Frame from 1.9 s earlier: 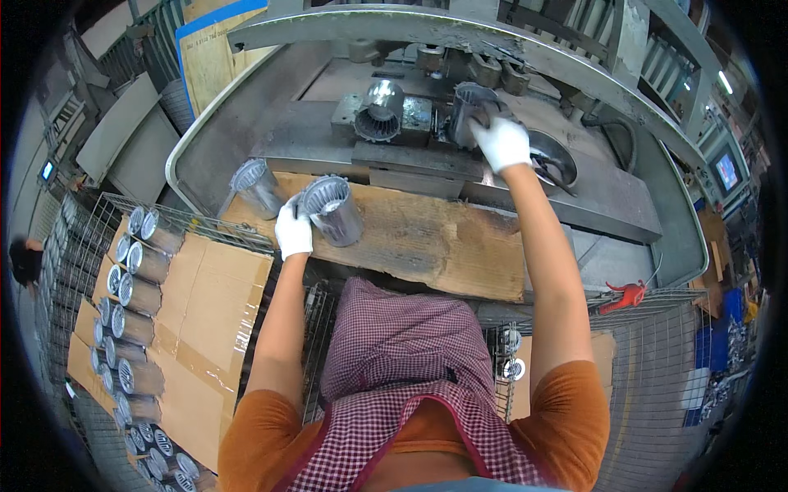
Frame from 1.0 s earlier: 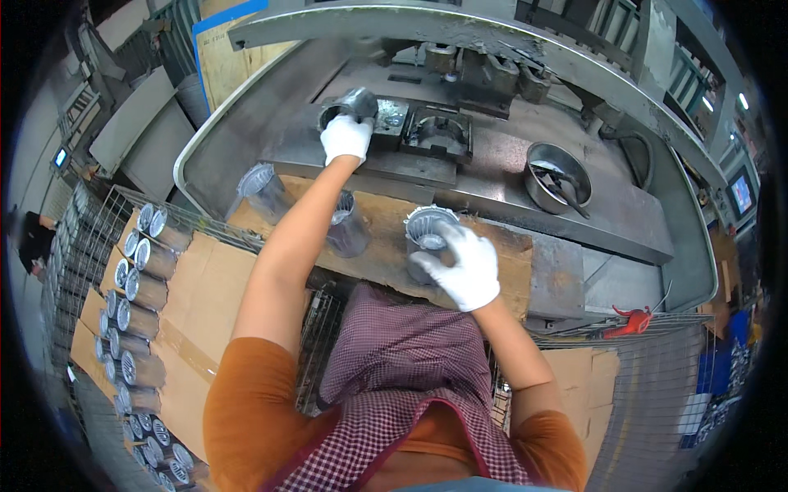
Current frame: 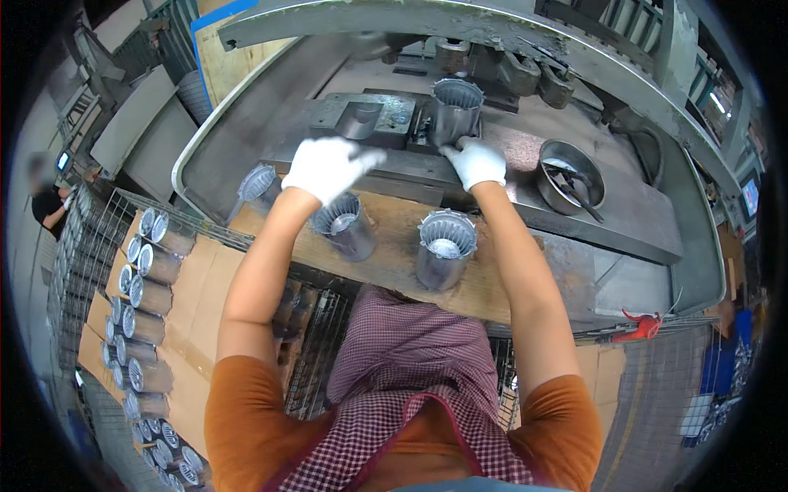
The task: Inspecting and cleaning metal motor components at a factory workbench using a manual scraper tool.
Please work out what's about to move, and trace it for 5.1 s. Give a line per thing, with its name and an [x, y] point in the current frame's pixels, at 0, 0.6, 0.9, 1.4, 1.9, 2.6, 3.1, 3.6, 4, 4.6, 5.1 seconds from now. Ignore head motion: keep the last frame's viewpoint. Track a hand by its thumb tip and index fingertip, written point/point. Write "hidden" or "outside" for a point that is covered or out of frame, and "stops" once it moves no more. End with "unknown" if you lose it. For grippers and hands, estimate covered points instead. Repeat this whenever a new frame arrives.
finned metal motor housing: [445, 248] [445, 248] [445, 248] [445, 248] [509, 268] [485, 268] [484, 272] [460, 247] [447, 243] stops
finned metal motor housing: [343, 226] [334, 151] [349, 114] [341, 123] [350, 115] stops
red air gun with thin metal nozzle: [642, 327] [642, 327] [642, 327] [653, 321] [566, 318] [513, 316] [508, 325] [635, 308] [648, 325] stops
left hand: [384, 167]/[352, 169] [313, 142]/[323, 136] [374, 118]/[365, 116] [385, 145]/[354, 126] [504, 288]/[519, 257] [481, 288]/[487, 252] [479, 289]/[485, 256] [469, 269]/[445, 223] [446, 251]/[415, 208] [378, 211]/[363, 194] [386, 218]/[374, 211]
right hand: [443, 150]/[460, 152] [602, 265]/[609, 261] [625, 287]/[625, 290] [631, 292]/[647, 289] [548, 321]/[556, 315] [492, 322]/[508, 311] [487, 331]/[499, 316] [618, 295]/[629, 283] [642, 309]/[657, 315] [621, 285]/[616, 295] [609, 249]/[630, 241]

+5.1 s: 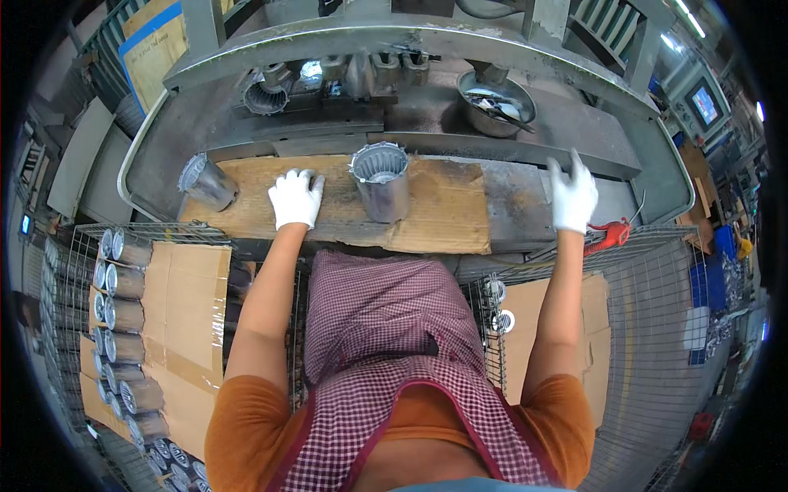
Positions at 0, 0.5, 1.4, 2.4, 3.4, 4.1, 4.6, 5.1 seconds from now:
finned metal motor housing: [382, 182] [382, 182] [382, 182] [520, 272] [492, 344] [507, 344] stops
dark-handled brush: [510, 119] [485, 104] [499, 96] hidden hidden [506, 118] stops
left hand: [321, 178]/[309, 175] [322, 179]/[310, 176] [311, 175]/[298, 163] [503, 320]/[511, 256] [555, 227]/[543, 214] [556, 241]/[544, 224] [428, 187]/[421, 179] [424, 185]/[419, 177]
right hand: [552, 161]/[573, 150] [495, 116]/[499, 107] [512, 80]/[518, 80] [546, 304]/[518, 251] [480, 348]/[499, 340] [575, 243]/[590, 238] [565, 197]/[567, 210] [576, 206]/[580, 214]

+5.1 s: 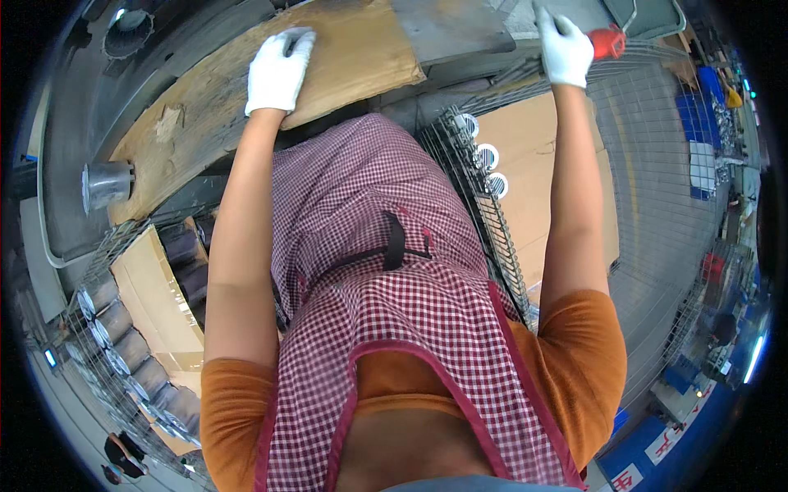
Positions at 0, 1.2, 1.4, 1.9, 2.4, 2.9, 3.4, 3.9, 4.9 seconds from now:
right hand: [539, 12]/[547, 22] outside/[546, 11] [547, 12]/[549, 29] outside/[543, 15] outside/[544, 8] [545, 3]/[547, 7] [566, 29]/[560, 27] [554, 21]/[551, 23] [545, 8]/[549, 23]

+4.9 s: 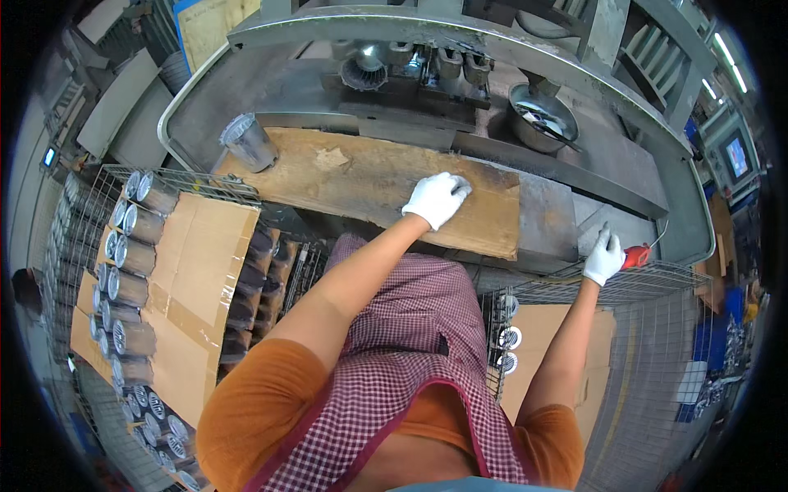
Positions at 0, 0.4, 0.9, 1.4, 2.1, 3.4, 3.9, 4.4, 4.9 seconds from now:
finned metal motor housing: [448, 71] [448, 71] [448, 71] [448, 71] [448, 71] [448, 71] [454, 60] [423, 131] [400, 177]
finned metal motor housing: [366, 69] [366, 69] [366, 69] [366, 69] [366, 69] [366, 69] [366, 69] [366, 69] [331, 58]
left hand: [467, 190]/[463, 187] [468, 189]/[463, 186] [466, 189]/[460, 186] [466, 187]/[460, 185] [361, 136]/[347, 120] [365, 160]/[356, 151] [364, 163]/[355, 155] [364, 109]/[354, 105] [350, 64]/[335, 69]
right hand: [606, 230]/[605, 242] [605, 228]/[603, 243] [605, 232]/[603, 243] [604, 238]/[602, 254] [605, 233]/[603, 249] [609, 232]/[608, 242] [474, 78]/[483, 74] [426, 126]/[427, 123] [417, 156]/[431, 135]

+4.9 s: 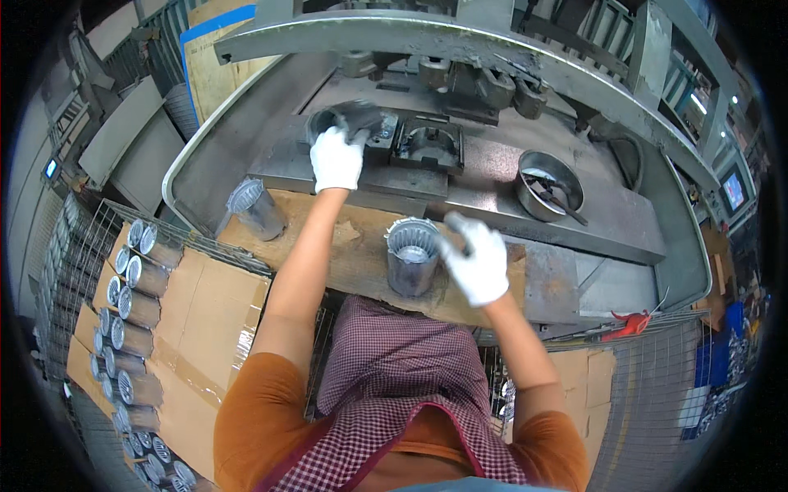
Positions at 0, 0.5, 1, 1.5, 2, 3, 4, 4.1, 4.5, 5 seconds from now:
finned metal motor housing: [412, 256] [412, 256] [412, 256] [412, 256] [412, 256] [481, 269] [463, 278] [461, 278] [453, 277] [423, 242]
finned metal motor housing: [345, 123] [438, 124] [433, 141] stops
finned metal motor housing: [257, 209] [257, 209] [259, 210] [280, 171] [343, 124] [340, 136] stops
red air gun with thin metal nozzle: [630, 325] [630, 325] [630, 325] [630, 325] [630, 325] [536, 318] [487, 319] [482, 324] [477, 319] [653, 302]
left hand: [364, 130]/[347, 133] [434, 148]/[429, 128] [273, 164]/[252, 180] [256, 151]/[268, 153] [367, 131]/[352, 131] [483, 282]/[489, 247] [462, 297]/[469, 263] [458, 296]/[466, 263] [452, 295]/[450, 261] [435, 242]/[404, 217]
right hand: [433, 240]/[447, 218] [426, 166]/[446, 171] [429, 160]/[445, 163] [556, 248]/[563, 242] [605, 281]/[607, 286] [526, 323]/[534, 312] [470, 331]/[483, 323] [466, 335]/[477, 324] [463, 329]/[476, 319] [637, 291]/[647, 295]

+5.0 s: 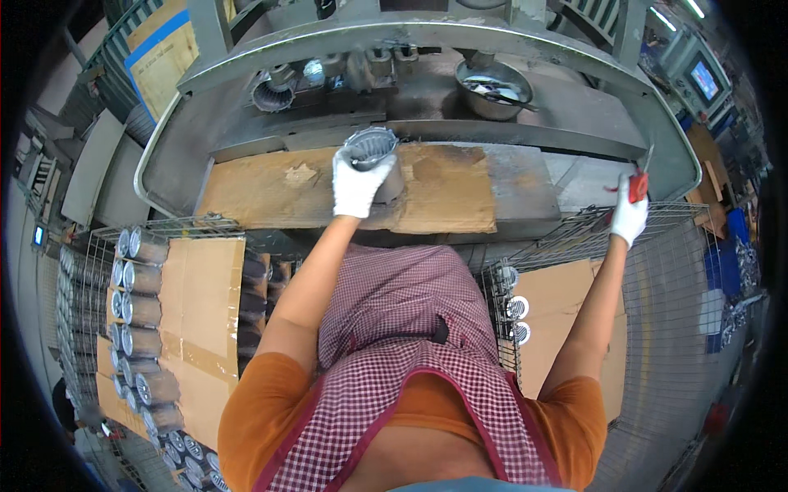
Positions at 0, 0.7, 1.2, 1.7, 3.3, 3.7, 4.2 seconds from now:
finned metal motor housing: [374, 162] [377, 164] [377, 164] [377, 164] [390, 165] [464, 218] [558, 303]
red air gun with thin metal nozzle: [638, 186] [610, 210] stops
dark-handled brush: [510, 101] [513, 99] [515, 110] [407, 66] [509, 96] [511, 101] hidden
left hand: [389, 162]/[356, 146] [305, 167]/[300, 167] [302, 167]/[297, 167] [311, 166]/[307, 167] [396, 205]/[378, 187] [464, 266]/[449, 240] [566, 252]/[567, 192]
right hand: [618, 178]/[632, 183] [520, 103]/[533, 97] [516, 130]/[522, 122] [435, 91]/[438, 79] [520, 109]/[532, 100] [519, 232]/[495, 200] [565, 310]/[564, 305]

